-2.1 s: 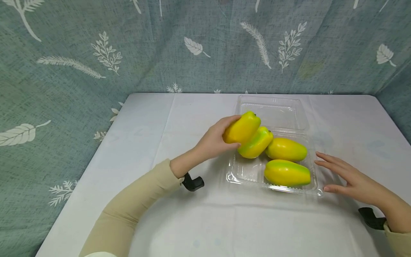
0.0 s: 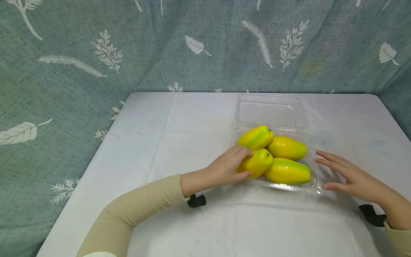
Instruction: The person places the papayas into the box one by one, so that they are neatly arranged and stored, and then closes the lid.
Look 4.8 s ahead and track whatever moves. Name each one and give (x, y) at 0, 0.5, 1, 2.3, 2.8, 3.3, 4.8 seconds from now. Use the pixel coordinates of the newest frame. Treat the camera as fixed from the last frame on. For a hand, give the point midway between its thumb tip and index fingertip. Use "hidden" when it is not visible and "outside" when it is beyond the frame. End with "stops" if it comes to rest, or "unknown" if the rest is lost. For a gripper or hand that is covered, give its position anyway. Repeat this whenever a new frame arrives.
yellow papaya: (255, 164) (254, 166) (250, 168) (245, 167) stops
clear plastic clamshell box: (272, 148) (272, 148) (266, 148) (262, 148) (262, 148) (261, 148) (262, 138)
left hand: (243, 164) (242, 165) (238, 168) (218, 112) (208, 110) (218, 115) (217, 86)

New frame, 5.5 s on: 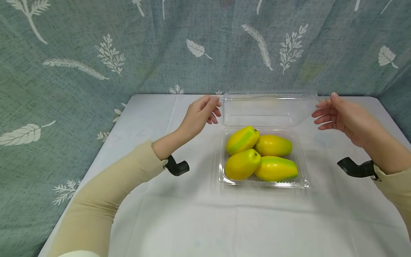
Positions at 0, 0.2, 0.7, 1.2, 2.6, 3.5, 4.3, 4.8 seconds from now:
clear plastic clamshell box: (263, 143) (263, 143) (262, 138) (258, 135) stops
left hand: (212, 103) (210, 106) (210, 106) (207, 112) (208, 144) (211, 159) stops
right hand: (313, 104) (312, 106) (308, 106) (300, 115) (291, 140) (283, 149) stops

